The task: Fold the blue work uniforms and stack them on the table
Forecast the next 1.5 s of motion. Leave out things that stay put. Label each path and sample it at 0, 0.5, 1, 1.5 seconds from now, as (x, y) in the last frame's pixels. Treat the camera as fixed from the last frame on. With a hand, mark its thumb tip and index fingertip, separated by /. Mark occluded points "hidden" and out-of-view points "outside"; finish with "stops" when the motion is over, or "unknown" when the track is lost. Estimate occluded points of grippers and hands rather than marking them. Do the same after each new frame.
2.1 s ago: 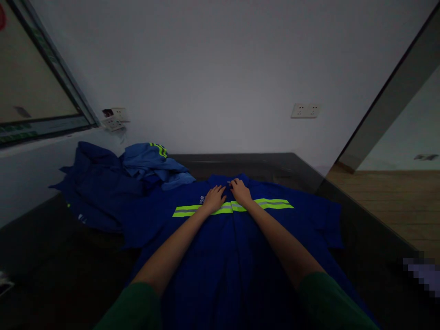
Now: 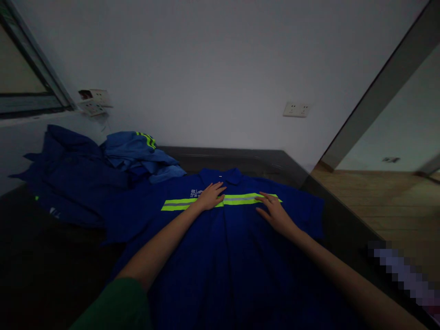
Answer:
light blue work uniform: (140, 155) (138, 155) (127, 156) (114, 158)
dark blue work uniform: (69, 179) (69, 176) (54, 179) (37, 184)
left hand: (224, 196)/(227, 188) (158, 174)/(158, 173) unknown
right hand: (257, 208)/(254, 199) (254, 237)/(250, 221) (253, 237)/(249, 220) (251, 226)/(250, 215)

